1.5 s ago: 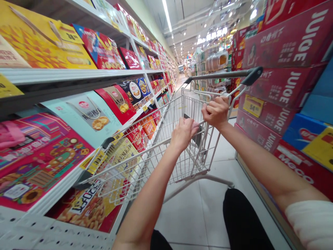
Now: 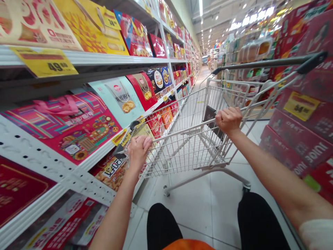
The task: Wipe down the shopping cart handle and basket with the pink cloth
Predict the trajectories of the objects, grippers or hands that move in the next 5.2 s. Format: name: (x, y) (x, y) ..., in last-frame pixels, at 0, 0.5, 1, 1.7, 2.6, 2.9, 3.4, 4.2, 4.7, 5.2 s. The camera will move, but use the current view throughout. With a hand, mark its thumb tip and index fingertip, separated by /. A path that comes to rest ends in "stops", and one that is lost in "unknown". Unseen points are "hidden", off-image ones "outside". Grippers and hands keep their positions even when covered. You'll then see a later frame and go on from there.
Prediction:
pink cloth: (146, 142) (179, 134) (126, 154) (119, 168) (128, 167) (137, 160) (129, 158) (132, 156) (144, 151) (162, 151)
metal shopping cart: (187, 139) (188, 139) (190, 140) (189, 140) (190, 140) (189, 140) (187, 140) (186, 141) (183, 141) (184, 145)
left hand: (149, 140)/(148, 138) (182, 137)/(179, 130) (129, 155)/(128, 150) (120, 166)/(115, 163) (133, 164)/(125, 164) (142, 158)/(136, 157) (134, 156)/(126, 156) (138, 156)/(133, 151) (150, 151)/(140, 149) (165, 153)/(157, 150)
right hand: (218, 113)/(221, 121) (221, 114)/(226, 120) (221, 113)/(229, 118) (225, 112)/(229, 118) (223, 113)/(227, 120) (223, 113)/(227, 120) (220, 116)/(226, 123) (216, 120)/(220, 128) (213, 120)/(218, 129) (209, 125)/(214, 134)

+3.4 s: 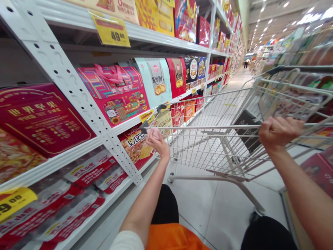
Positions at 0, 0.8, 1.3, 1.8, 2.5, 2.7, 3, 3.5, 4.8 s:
pink cloth: (153, 134) (157, 133) (169, 132) (187, 137) (220, 142) (211, 139) (205, 138) (266, 145) (255, 155)
metal shopping cart: (213, 135) (213, 136) (212, 134) (213, 139) (212, 138) (213, 137) (213, 137) (222, 138) (218, 141)
left hand: (158, 134)/(152, 131) (162, 134)/(158, 129) (175, 134)/(166, 128) (189, 140)/(182, 135) (219, 150)/(222, 141) (210, 145)/(210, 137) (210, 140)/(200, 135) (279, 151)/(277, 140) (255, 161)/(271, 160)
right hand: (265, 121)/(271, 130) (260, 123)/(262, 133) (257, 123)/(259, 134) (252, 125)/(253, 137) (254, 129)/(251, 137) (251, 134)/(251, 134) (297, 133)/(296, 135) (304, 138)/(295, 140) (304, 141)/(282, 140)

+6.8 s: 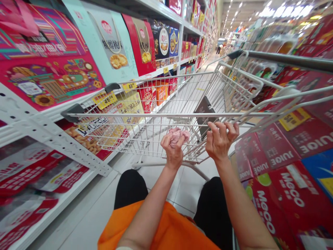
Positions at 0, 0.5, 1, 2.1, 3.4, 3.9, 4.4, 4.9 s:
pink cloth: (177, 137) (168, 142) (161, 144) (145, 141) (119, 131) (126, 137) (126, 141) (124, 145)
metal shopping cart: (176, 124) (176, 125) (176, 125) (174, 125) (168, 125) stops
left hand: (177, 141)/(184, 137) (170, 144)/(176, 140) (168, 145)/(173, 142) (148, 143)/(153, 139) (121, 136)/(125, 131) (127, 141)/(132, 135) (127, 144)/(132, 140) (127, 150)/(132, 146)
right hand: (209, 134)/(207, 124) (208, 133)/(207, 125) (208, 134)/(207, 126) (209, 134)/(207, 127) (205, 135)/(206, 127) (152, 144)/(152, 139) (150, 148)/(157, 147) (159, 149)/(163, 147)

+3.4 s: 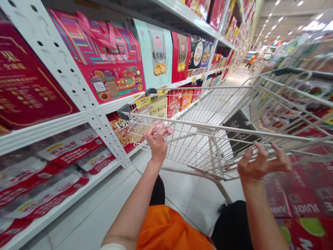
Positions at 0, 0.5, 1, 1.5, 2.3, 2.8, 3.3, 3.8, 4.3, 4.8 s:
pink cloth: (160, 129) (164, 136) (162, 139) (161, 143) (143, 135) (132, 137) (129, 139) (130, 143) (134, 144) (126, 151)
metal shopping cart: (206, 132) (204, 131) (204, 132) (202, 132) (202, 132) (199, 133) stops
left hand: (162, 134)/(165, 130) (164, 140)/(169, 136) (163, 143)/(167, 140) (162, 148)/(168, 145) (145, 140)/(149, 137) (134, 141)/(137, 138) (129, 145)/(133, 141) (131, 149)/(135, 142) (135, 150)/(139, 144) (133, 155)/(134, 148)
right hand: (249, 151)/(253, 143) (184, 147)/(183, 142) (181, 151)/(187, 151) (189, 153)/(193, 152) (171, 154)/(169, 146) (168, 153)/(169, 145) (170, 155)/(170, 152) (162, 158)/(165, 148) (166, 159)/(165, 150) (171, 162)/(166, 151)

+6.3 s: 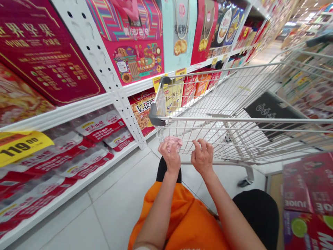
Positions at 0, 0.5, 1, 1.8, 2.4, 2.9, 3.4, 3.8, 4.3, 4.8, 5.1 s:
pink cloth: (172, 143) (167, 146) (160, 145) (168, 141) (177, 142) (188, 139) (190, 141) (192, 144) (190, 144) (192, 146) (205, 145)
left hand: (174, 146)/(177, 143) (170, 149)/(173, 150) (162, 151)/(165, 146) (168, 148)/(173, 142) (178, 145)/(182, 142) (188, 144)/(193, 141) (190, 144)/(197, 139) (192, 149)/(199, 144) (191, 151)/(196, 145) (192, 153)/(199, 148) (204, 150)/(211, 147)
right hand: (196, 151)/(192, 142) (196, 151)/(193, 142) (196, 152)/(192, 141) (200, 151)/(196, 140) (209, 151)/(209, 139) (208, 151)/(205, 138) (228, 151)/(228, 137) (228, 150)/(227, 138) (225, 153)/(223, 141) (231, 155)/(230, 143) (232, 155)/(230, 142)

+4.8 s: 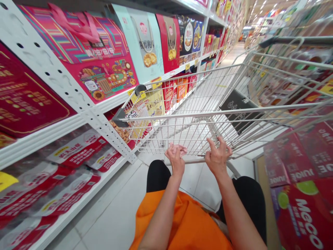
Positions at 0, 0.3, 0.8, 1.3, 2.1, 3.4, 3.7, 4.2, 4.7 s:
pink cloth: (176, 150) (188, 146) (188, 146) (195, 145) (193, 152) (215, 147) (211, 152) (216, 152) (226, 152)
left hand: (177, 156)/(183, 150) (187, 152)/(193, 147) (187, 151)/(193, 146) (196, 149)/(202, 147) (193, 156)/(199, 152) (216, 150)/(221, 148) (212, 155)/(218, 150) (216, 155)/(221, 150) (230, 154)/(236, 153)
right hand: (211, 150)/(207, 139) (211, 150)/(207, 139) (220, 149)/(219, 137) (218, 150)/(215, 139) (225, 154)/(223, 141) (246, 155)/(246, 139) (246, 155)/(243, 137) (248, 157)/(254, 139) (255, 159)/(252, 142)

